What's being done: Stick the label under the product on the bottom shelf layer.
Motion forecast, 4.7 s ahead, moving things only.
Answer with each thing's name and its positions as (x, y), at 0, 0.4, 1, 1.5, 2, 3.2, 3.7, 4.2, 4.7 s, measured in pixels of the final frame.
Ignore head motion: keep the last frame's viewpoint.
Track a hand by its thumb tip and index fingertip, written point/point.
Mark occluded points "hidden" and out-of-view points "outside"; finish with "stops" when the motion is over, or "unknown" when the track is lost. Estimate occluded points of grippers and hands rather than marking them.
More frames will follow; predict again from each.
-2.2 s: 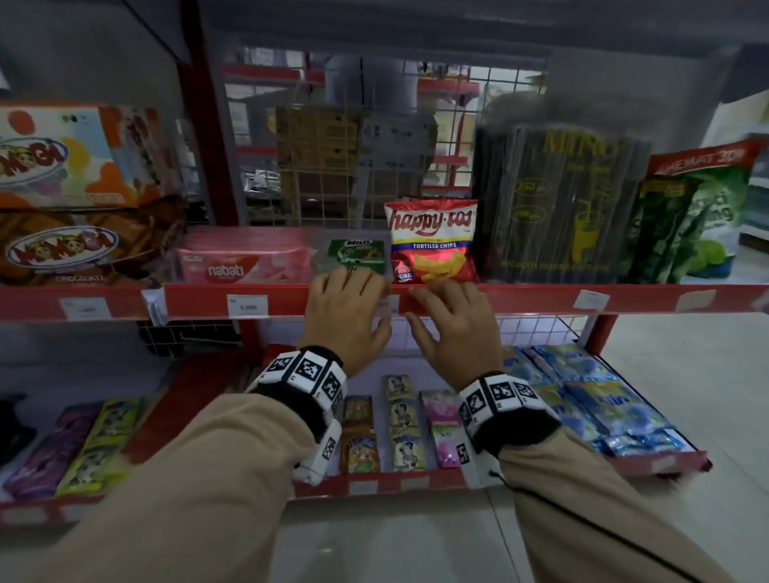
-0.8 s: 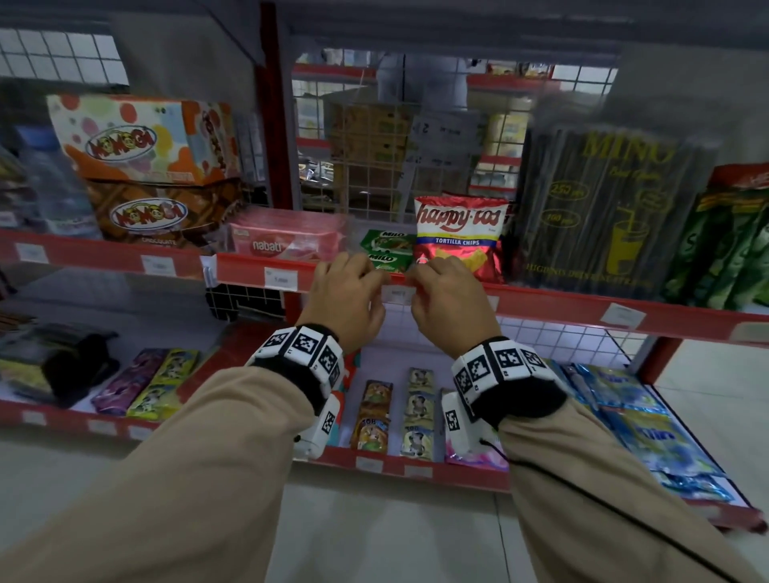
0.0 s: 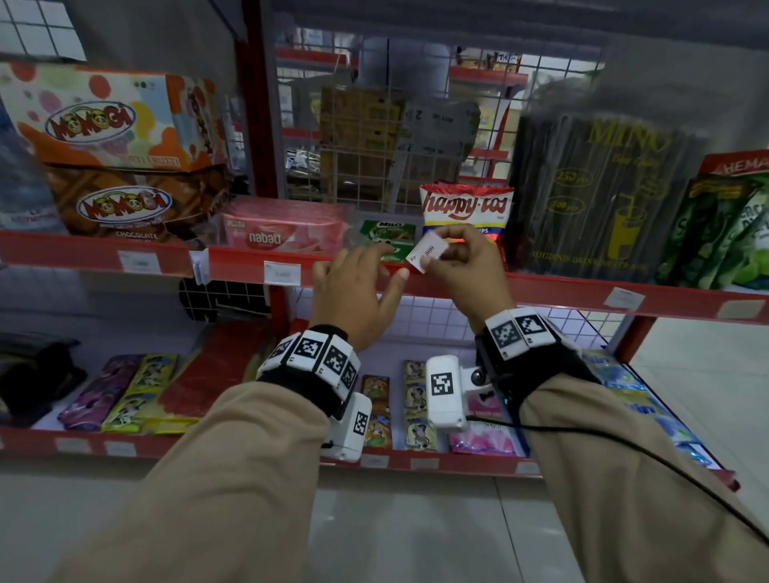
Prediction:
white price label: (427, 251) (419, 264) (390, 262) (388, 275) (388, 285) (377, 281) stops
white price label: (497, 292) (497, 292) (497, 292) (497, 292) (497, 292) (497, 292) (497, 292) (494, 292) (498, 265)
left hand: (400, 269)/(390, 251) (400, 264)/(390, 265) (372, 272)/(372, 249) (371, 270)/(369, 264) (370, 270)/(366, 267) (448, 296)/(460, 272) (442, 306)/(460, 279) (449, 320)/(460, 285) (477, 284)/(463, 273)
right hand: (423, 262)/(433, 242) (405, 265)/(411, 258) (405, 254)/(392, 250) (398, 277)/(397, 267) (397, 280)/(397, 273) (488, 294)/(488, 279) (491, 292)/(488, 278) (481, 292)/(486, 282) (500, 264)/(506, 248)

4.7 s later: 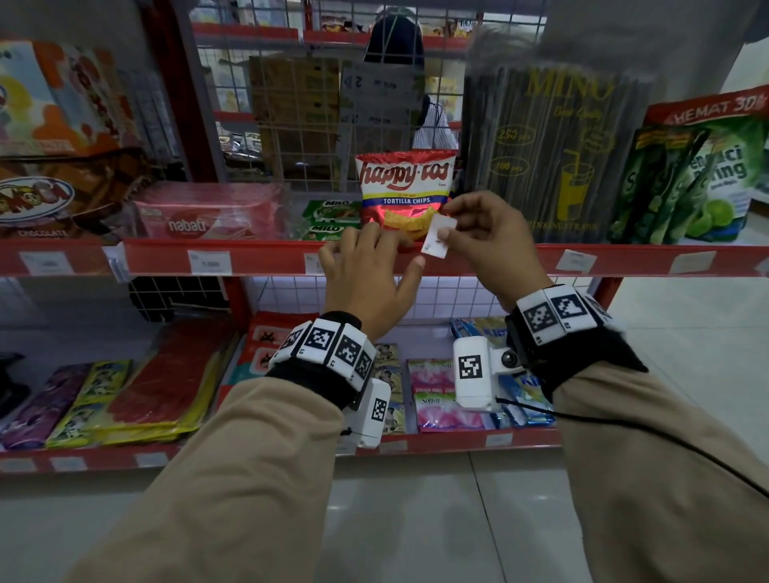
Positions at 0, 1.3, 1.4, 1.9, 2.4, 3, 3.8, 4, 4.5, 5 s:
white price label: (439, 236) (423, 262) (423, 262) (425, 266) (424, 266) (425, 261) hidden hidden hidden hidden
left hand: (418, 258)/(406, 247) (406, 256)/(406, 250) (404, 256)/(404, 250) (406, 254)/(402, 254) (400, 257)/(403, 250) (376, 390)/(385, 362) (356, 481)/(374, 440) (355, 475)/(375, 437) (357, 473)/(376, 442) (360, 477)/(379, 442)
right hand: (440, 234)/(446, 216) (437, 258)/(438, 251) (439, 259)/(437, 253) (438, 259)/(436, 257) (444, 257)/(442, 250) (426, 403)/(418, 392) (428, 476)/(416, 445) (425, 466)/(417, 444) stops

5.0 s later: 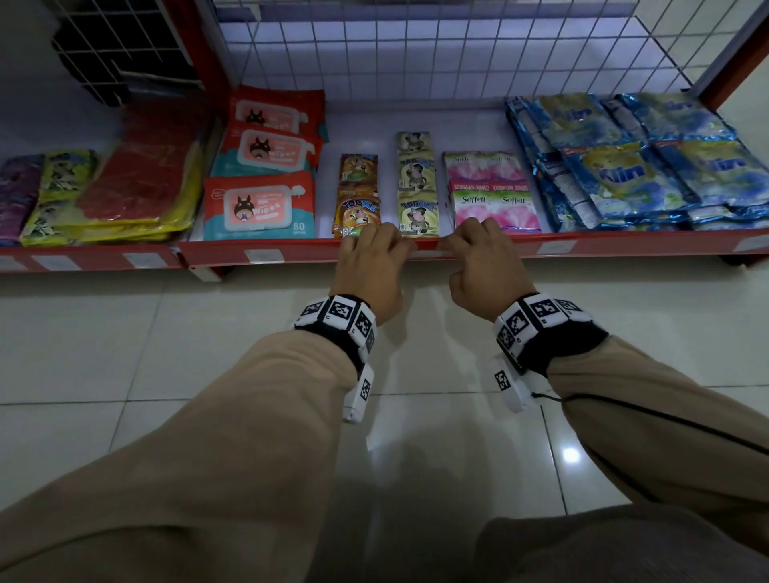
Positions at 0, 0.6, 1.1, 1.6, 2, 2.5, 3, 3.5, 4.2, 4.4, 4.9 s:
white price label: (555, 248) (555, 248) (555, 248) (555, 248) (555, 248) (555, 248) (562, 231) (540, 234) (513, 238) (508, 248) (508, 252)
left hand: (385, 282)/(407, 246) (385, 278)/(406, 244) (388, 264)/(408, 237) (485, 274)/(510, 227) (506, 280)/(522, 236) (514, 280)/(523, 245) (520, 273)/(520, 242) (525, 232)/(512, 239) (487, 253)/(492, 230) (488, 262)/(494, 237) (491, 257)/(488, 239)
right hand: (462, 275)/(448, 246) (471, 276)/(449, 246) (492, 271)/(476, 240) (594, 283)/(573, 246) (597, 282)/(575, 238) (588, 276)/(564, 240) (577, 224)/(576, 219) (549, 241)/(550, 225) (536, 234)/(531, 231) (534, 246)/(527, 241) (530, 247)/(523, 245)

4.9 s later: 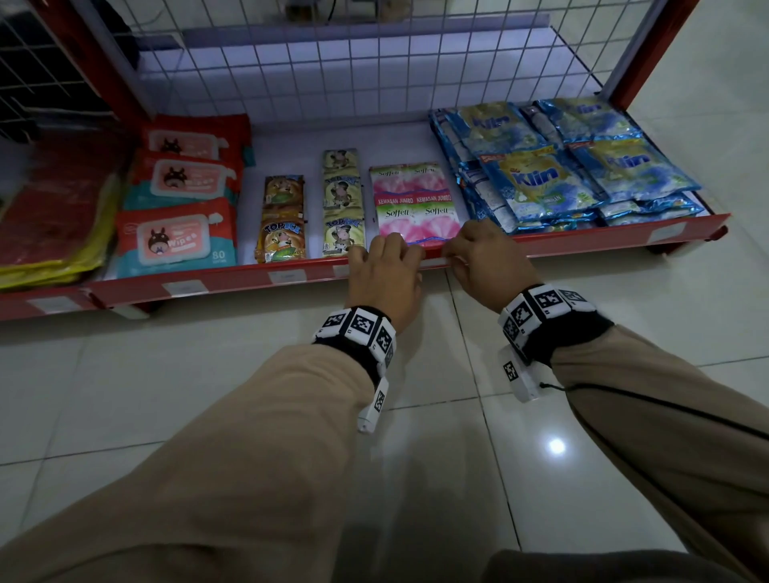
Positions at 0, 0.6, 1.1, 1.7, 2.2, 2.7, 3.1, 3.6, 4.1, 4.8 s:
left hand: (415, 269)/(412, 251) (405, 275)/(412, 253) (404, 278)/(409, 256) (447, 172)/(451, 147) outside outside outside outside outside outside
right hand: (452, 256)/(448, 255) (455, 259)/(451, 253) (462, 266)/(460, 255) (497, 180)/(495, 160) outside outside outside outside outside outside

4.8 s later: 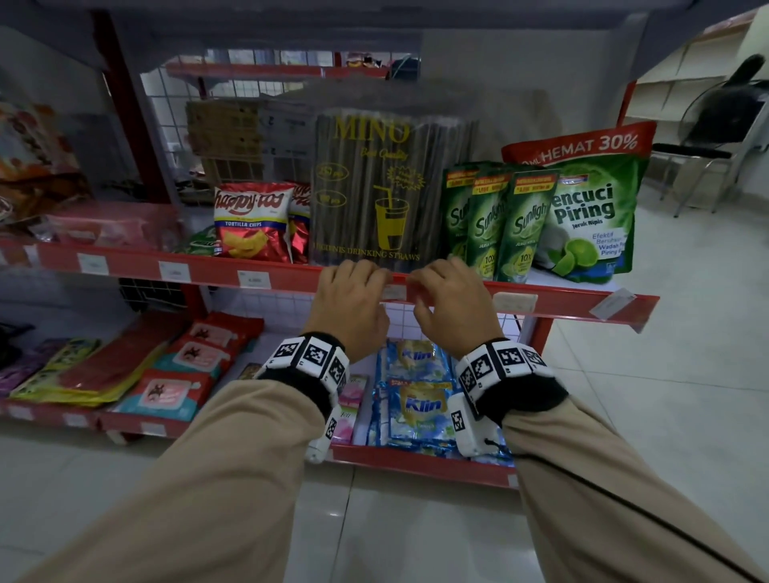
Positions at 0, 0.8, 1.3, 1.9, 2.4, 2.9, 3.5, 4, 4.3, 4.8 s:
white price label: (394, 292) (387, 291) (396, 261) (392, 280) (396, 276) (393, 282) (382, 288) (366, 271) (366, 277) (370, 284)
left hand: (381, 311)/(382, 278) (362, 297)/(377, 267) (380, 270)/(381, 271) (387, 286)/(384, 285) (394, 289)/(383, 284) (381, 284)/(376, 284) (377, 292)/(372, 280) (357, 286)/(350, 257) (356, 282)/(354, 272) (355, 280)/(356, 272)
right hand: (421, 297)/(413, 280) (393, 285)/(393, 280) (394, 276)/(399, 267) (388, 276)/(391, 269) (405, 272)/(411, 261) (386, 282)/(393, 279) (378, 277)/(381, 277) (369, 265)/(365, 263) (362, 272)/(365, 268) (377, 283)/(378, 277)

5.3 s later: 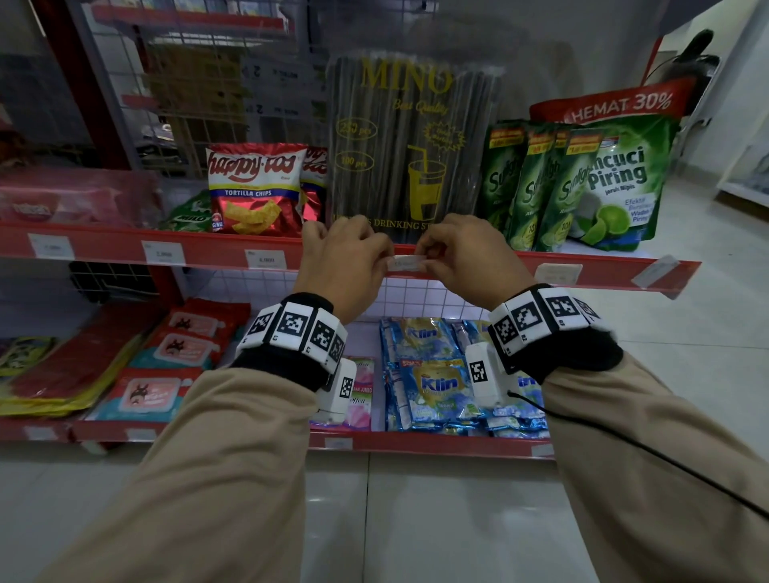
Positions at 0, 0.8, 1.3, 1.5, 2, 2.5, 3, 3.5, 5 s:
off-white price label: (558, 274) (558, 274) (558, 274) (558, 274) (558, 274) (561, 276) (562, 276) (569, 252) (544, 273)
left hand: (389, 255)/(387, 249) (387, 253)/(383, 251) (385, 251)/(383, 250) (384, 251)/(378, 248) (497, 288)/(502, 249) (514, 290)/(514, 254) (524, 288)/(518, 257) (528, 277)/(521, 258) (527, 263)/(525, 254)
right hand: (419, 263)/(417, 254) (420, 262)/(418, 257) (434, 267)/(431, 254) (463, 271)/(461, 255) (560, 277)/(560, 262) (557, 275)/(557, 264) (548, 275)/(555, 267) (569, 247)/(571, 239) (565, 271)/(559, 263)

